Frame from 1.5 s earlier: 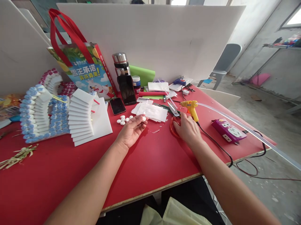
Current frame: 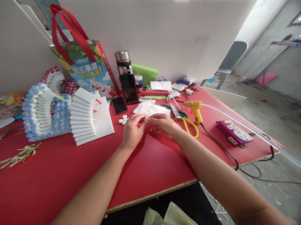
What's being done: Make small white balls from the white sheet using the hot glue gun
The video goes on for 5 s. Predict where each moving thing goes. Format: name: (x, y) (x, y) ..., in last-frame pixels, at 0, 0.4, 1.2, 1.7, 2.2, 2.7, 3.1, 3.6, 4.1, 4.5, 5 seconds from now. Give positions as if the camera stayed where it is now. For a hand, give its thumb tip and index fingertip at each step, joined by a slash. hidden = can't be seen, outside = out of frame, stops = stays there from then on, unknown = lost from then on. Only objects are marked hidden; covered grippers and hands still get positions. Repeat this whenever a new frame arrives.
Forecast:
small white ball: (146, 119) (146, 121) (146, 118) (150, 117) (148, 120) (149, 118) (148, 118) (147, 120) (127, 113) hidden hidden
left hand: (149, 121)/(150, 115) (150, 123)/(152, 121) (147, 119)/(148, 116) (150, 118)/(150, 115) (148, 120)/(148, 118) (149, 120)/(150, 117) (149, 120)/(149, 116) (150, 121)/(148, 120) (127, 112)/(122, 110) (136, 120)/(138, 120) (133, 119)/(136, 118)
right hand: (146, 120)/(148, 122) (144, 122)/(148, 125) (145, 118)/(148, 120) (149, 115)/(151, 119) (149, 118)/(149, 121) (149, 115)/(150, 121) (148, 118)/(151, 120) (146, 120)/(150, 122) (154, 112)/(155, 114) (158, 109)/(154, 109) (130, 137)/(137, 121)

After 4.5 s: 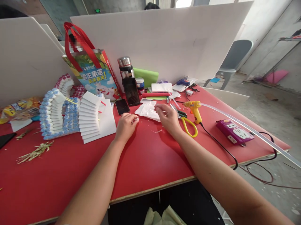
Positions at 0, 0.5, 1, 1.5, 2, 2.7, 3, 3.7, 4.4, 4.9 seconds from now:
left hand: (137, 120)/(139, 120) (134, 120)/(137, 118) (149, 123)/(151, 120) (158, 132)/(159, 123) (138, 114)/(144, 114) (159, 128)/(156, 137) (155, 126)/(155, 134) (146, 118)/(146, 118) (136, 117)/(125, 107) (139, 116)/(134, 106)
right hand: (157, 110)/(153, 110) (132, 135)/(138, 121) (147, 143)/(157, 126) (150, 131)/(162, 118) (142, 147)/(142, 131) (152, 117)/(153, 116) (154, 115)/(154, 119) stops

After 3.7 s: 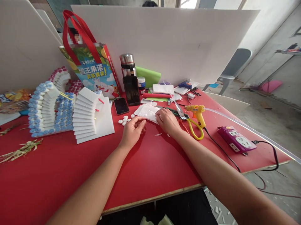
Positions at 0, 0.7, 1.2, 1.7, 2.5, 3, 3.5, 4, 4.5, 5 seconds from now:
white tissue sheet: (150, 113) (150, 113) (149, 114) (151, 120) (158, 131) (160, 132) (159, 133) (161, 135) (161, 133) (160, 132)
left hand: (147, 120)/(147, 120) (136, 118)/(125, 107) (140, 117)/(135, 106) (145, 119)/(142, 111) (152, 125)/(152, 122) (145, 123)/(150, 120) (142, 119)/(150, 118) (147, 122)/(152, 122) (148, 121)/(152, 118) (150, 124)/(153, 121)
right hand: (157, 116)/(156, 117) (156, 117)/(154, 121) (158, 117)/(155, 119) (160, 117)/(158, 119) (154, 124)/(156, 125) (158, 120)/(156, 119) (159, 122)/(154, 123) (160, 125)/(152, 126) (153, 125)/(157, 127) (154, 125)/(157, 124)

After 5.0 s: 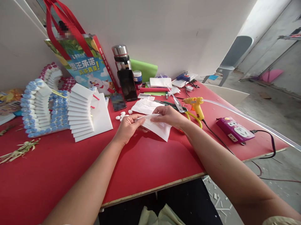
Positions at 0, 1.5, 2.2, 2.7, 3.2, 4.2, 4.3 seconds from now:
white tissue sheet: (158, 126) (160, 129) (159, 128) (161, 134) (150, 123) (167, 131) (168, 131)
left hand: (147, 119)/(150, 116) (147, 121)/(150, 116) (142, 117)/(143, 116) (147, 123)/(148, 125) (147, 120)/(148, 119) (147, 121)/(150, 121) (148, 121)/(151, 120)
right hand: (151, 120)/(154, 119) (152, 122)/(153, 122) (153, 121)/(155, 120) (144, 113)/(146, 132) (144, 124)/(149, 127) (150, 120)/(152, 122) (150, 119)/(153, 122)

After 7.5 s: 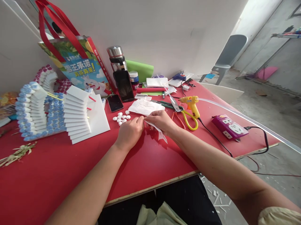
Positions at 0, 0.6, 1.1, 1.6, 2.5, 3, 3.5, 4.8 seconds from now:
left hand: (142, 121)/(141, 123) (141, 123)/(144, 116) (145, 122)/(148, 114) (145, 118)/(147, 115) (143, 117)/(146, 116) (145, 116)/(146, 116) (144, 118)/(149, 115) (139, 112)/(144, 109)
right hand: (144, 119)/(148, 122) (144, 119)/(147, 122) (146, 117)/(148, 119) (145, 119)/(146, 120) (145, 114)/(144, 117) (144, 118)/(148, 118) (144, 116)/(147, 117) (141, 120)/(145, 121)

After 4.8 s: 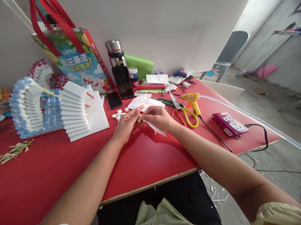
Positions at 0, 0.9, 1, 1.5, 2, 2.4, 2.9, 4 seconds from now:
left hand: (139, 109)/(144, 106) (139, 110)/(142, 105) (142, 111)/(144, 107) (144, 114)/(148, 118) (145, 114)/(148, 113) stops
right hand: (141, 117)/(145, 118) (142, 116)/(146, 116) (142, 116)/(146, 116) (142, 116)/(146, 116) (143, 116)/(147, 116) (143, 109)/(148, 113) (144, 114)/(143, 117) (144, 115)/(148, 116)

